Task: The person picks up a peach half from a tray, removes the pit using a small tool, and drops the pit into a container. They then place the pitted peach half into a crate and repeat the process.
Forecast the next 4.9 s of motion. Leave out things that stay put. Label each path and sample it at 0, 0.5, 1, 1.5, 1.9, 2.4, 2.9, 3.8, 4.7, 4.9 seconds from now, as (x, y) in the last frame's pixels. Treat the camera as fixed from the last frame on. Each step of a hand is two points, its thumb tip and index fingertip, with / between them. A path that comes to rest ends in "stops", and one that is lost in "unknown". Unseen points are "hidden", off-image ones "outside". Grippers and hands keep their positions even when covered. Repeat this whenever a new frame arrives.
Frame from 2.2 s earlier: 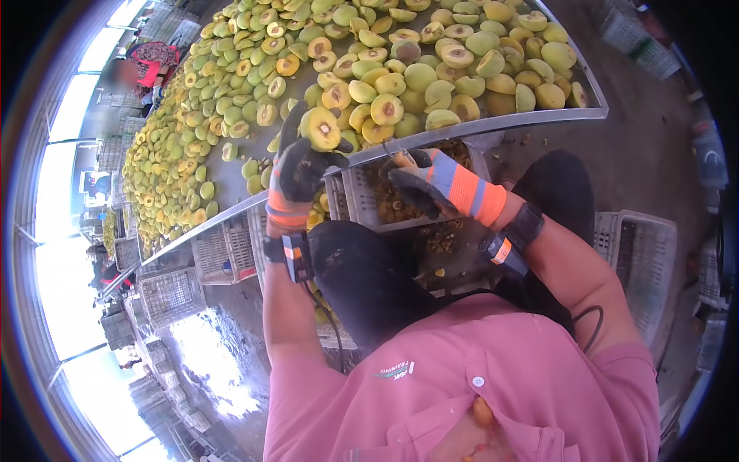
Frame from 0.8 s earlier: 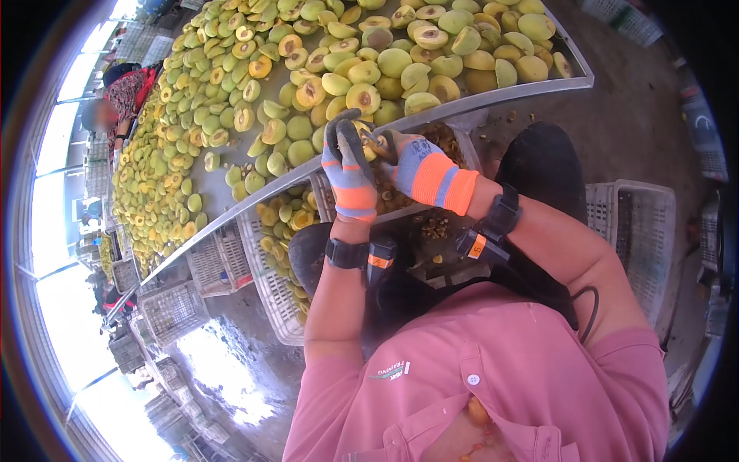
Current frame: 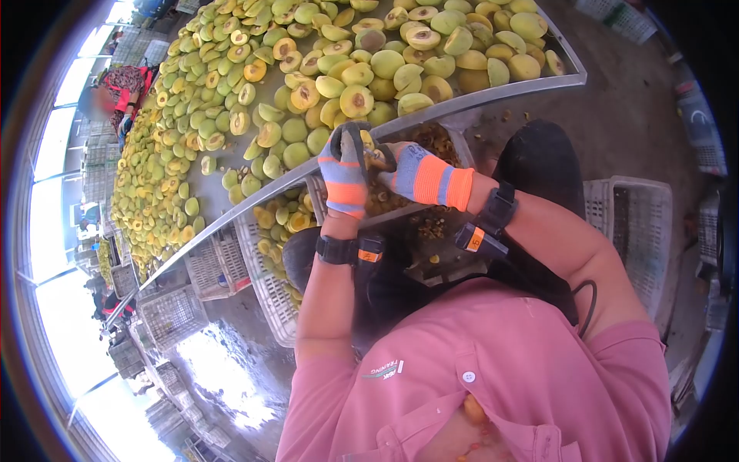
wooden-handled pitting tool: (380, 156) (393, 162) (401, 174) (397, 185) (405, 167) (397, 186) (392, 197) (385, 128) (383, 129) (382, 134)
yellow-green peach half: (367, 144) (364, 147) (370, 159) (391, 167) (346, 164) hidden hidden hidden hidden hidden
yellow-green peach half: hidden hidden hidden hidden hidden hidden hidden (299, 94) (361, 122) (366, 123)
left hand: (351, 132)/(364, 125) (374, 148)/(370, 120) (381, 155)/(387, 146) (388, 155)/(401, 154) (352, 159)/(349, 153) (269, 259)/(266, 252) (274, 251)/(276, 248) (329, 100)/(310, 99) (351, 114)/(352, 95) (357, 117)/(358, 100)
right hand: (379, 177)/(381, 169) (390, 195)/(382, 184) (404, 194)/(401, 189) (410, 192)/(404, 207) (409, 183)/(414, 173) (404, 202)/(407, 185) (402, 213)/(399, 196) (389, 149)/(392, 132) (386, 152)/(383, 142) (376, 156)/(382, 147)

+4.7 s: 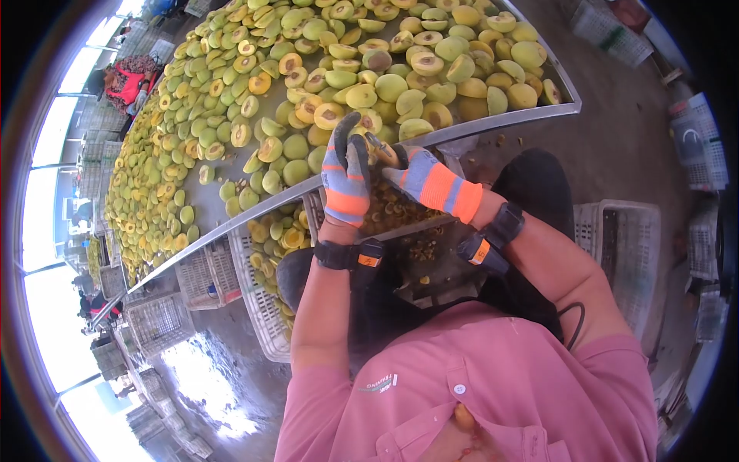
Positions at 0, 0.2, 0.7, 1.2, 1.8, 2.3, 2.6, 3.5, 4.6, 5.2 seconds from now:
wooden-handled pitting tool: (385, 152) (384, 157) (384, 135) (380, 124) (375, 156) (373, 163) (380, 143) (384, 143) (387, 140) (390, 133)
yellow-green peach half: (366, 146) (370, 147) (346, 134) (354, 146) (349, 148) (355, 150) (335, 147) hidden hidden hidden
left hand: (357, 137)/(358, 118) (362, 140)/(364, 124) (339, 138)/(340, 113) (327, 139)/(342, 123) (332, 137)/(337, 129) (339, 142)/(345, 130) (340, 140)/(336, 127) (251, 159)/(235, 154) (269, 138)/(254, 138) (377, 128)/(351, 113)
right hand: (386, 175)/(383, 165) (377, 179)/(382, 170) (372, 168)/(372, 157) (373, 151)/(378, 142) (374, 180)/(392, 175) (370, 187)/(368, 176) (373, 170)/(379, 159) (382, 166)/(393, 157) (386, 164)/(401, 159) (384, 157)/(394, 146)

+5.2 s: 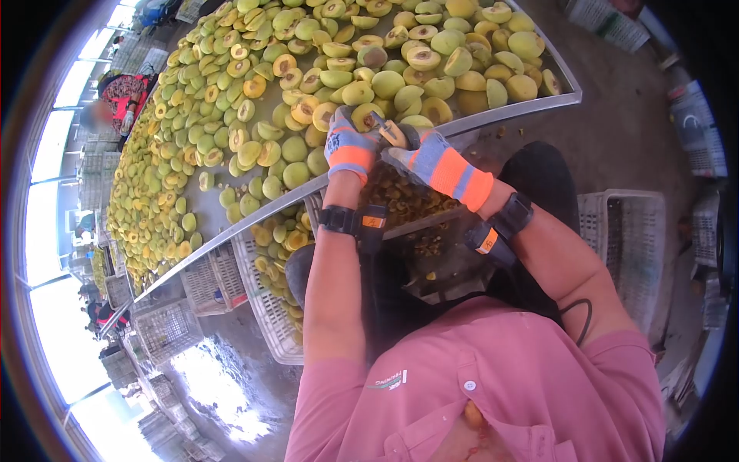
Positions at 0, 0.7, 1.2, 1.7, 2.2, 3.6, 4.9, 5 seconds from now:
wooden-handled pitting tool: (389, 132) (377, 140) (376, 147) (380, 165) (384, 173) (376, 172) (385, 168) (390, 160)
yellow-green peach half: (367, 118) (342, 145) (354, 153) (358, 159) (365, 168) (343, 183) hidden hidden
left hand: (375, 127)/(348, 112) (334, 132)/(334, 119) (331, 128)/(349, 120) (352, 142)/(357, 128) (361, 139)/(374, 143) (306, 163)/(333, 154) (309, 124)/(299, 120) (331, 112)/(313, 105)
right hand: (384, 156)/(393, 145) (372, 162)/(383, 151) (382, 171)/(399, 162) (394, 189)/(384, 199) (406, 173)/(401, 196) (371, 192)/(380, 182) (397, 187)/(406, 171) (398, 179)/(408, 163)

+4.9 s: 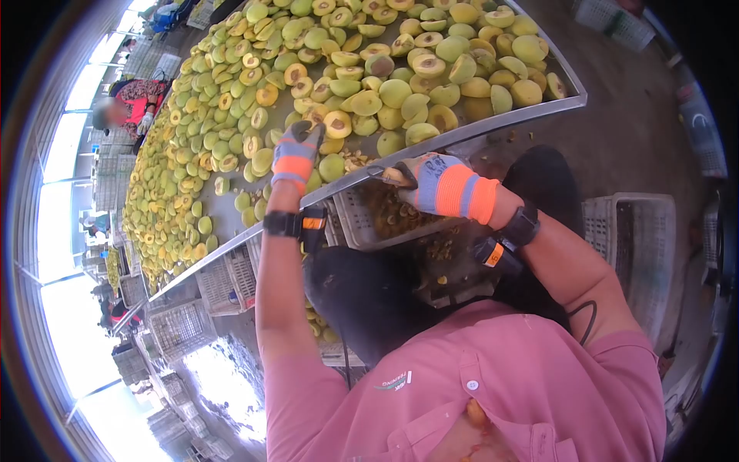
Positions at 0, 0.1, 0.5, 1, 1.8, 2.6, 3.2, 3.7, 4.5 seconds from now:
wooden-handled pitting tool: (391, 176) (396, 168) (390, 151) (389, 163) (384, 186) (387, 195) (394, 189) (402, 190) (398, 132)
yellow peach half: (337, 124) (338, 121) (348, 142) (358, 165) (367, 176) (374, 178) (275, 241) hidden hidden
yellow peach half: (315, 114) (315, 114) (315, 114) (315, 114) (315, 114) (315, 114) (315, 114) (315, 114) (341, 134)
left hand: (319, 133)/(310, 128) (340, 121)/(324, 114) (345, 139)/(341, 131) (362, 159)/(356, 140) (347, 155)/(370, 157) (351, 155)/(378, 153) (257, 236)/(274, 225) (269, 252)/(267, 249) (341, 129)/(333, 118)
right hand: (403, 194)/(412, 178) (404, 186)/(414, 171) (391, 173)/(400, 164) (382, 186)/(394, 177) (393, 207)/(398, 196) (401, 209)/(396, 224) (394, 207)/(405, 194) (410, 201)/(419, 193) (395, 150)/(402, 140)

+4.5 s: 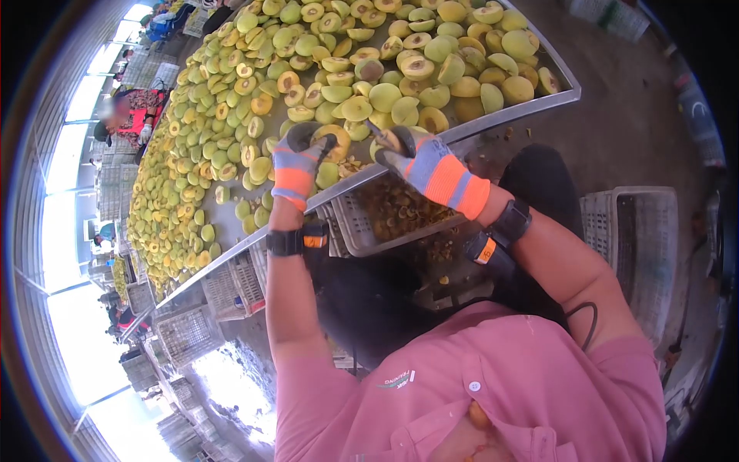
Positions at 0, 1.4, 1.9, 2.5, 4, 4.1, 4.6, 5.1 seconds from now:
wooden-handled pitting tool: (386, 137) (382, 179) (381, 187) (388, 171) (385, 180) (386, 181) (392, 186) (391, 196)
yellow peach half: (331, 142) (364, 174) (366, 188) (366, 167) (374, 180) stops
left hand: (331, 138)/(323, 126) (350, 162)/(357, 157) (358, 166)/(360, 159) (347, 154)/(358, 141) (368, 166)/(373, 157) (364, 160)/(374, 158) (367, 158)/(366, 153) (372, 164)/(387, 163)
right hand: (383, 157)/(390, 145) (382, 198)/(392, 187) (382, 203)/(379, 191) (380, 192)/(381, 183) (390, 201)/(395, 195) (390, 203)/(396, 198) (387, 202)/(382, 196) (404, 221)/(400, 218)

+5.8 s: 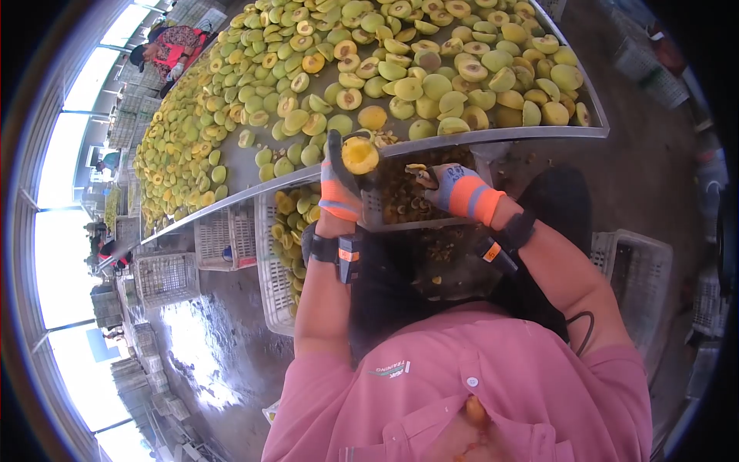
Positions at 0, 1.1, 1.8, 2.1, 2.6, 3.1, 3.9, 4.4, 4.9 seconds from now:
wooden-handled pitting tool: (424, 176) (422, 211) (414, 168) (404, 173) (413, 169) (417, 143) (416, 187) (422, 190) (407, 175)
orange peach half: (372, 117) (372, 117) (372, 117) (372, 117) (378, 114) (373, 124) (401, 146) hidden hidden
left hand: (332, 134)/(359, 134) (294, 306)/(291, 302) (255, 191)/(262, 185) (329, 121)/(299, 120) (386, 118)/(368, 102) (350, 104)/(371, 105) (402, 116)/(409, 126) (272, 211)/(279, 211) (296, 155)/(291, 153)
right hand: (419, 194)/(423, 187) (424, 223)/(426, 211) (408, 182)/(414, 175) (401, 189)/(408, 177) (412, 183)/(420, 171) (408, 157)/(411, 154) (422, 193)/(427, 186) (426, 201)/(429, 191) (412, 191)/(414, 173)

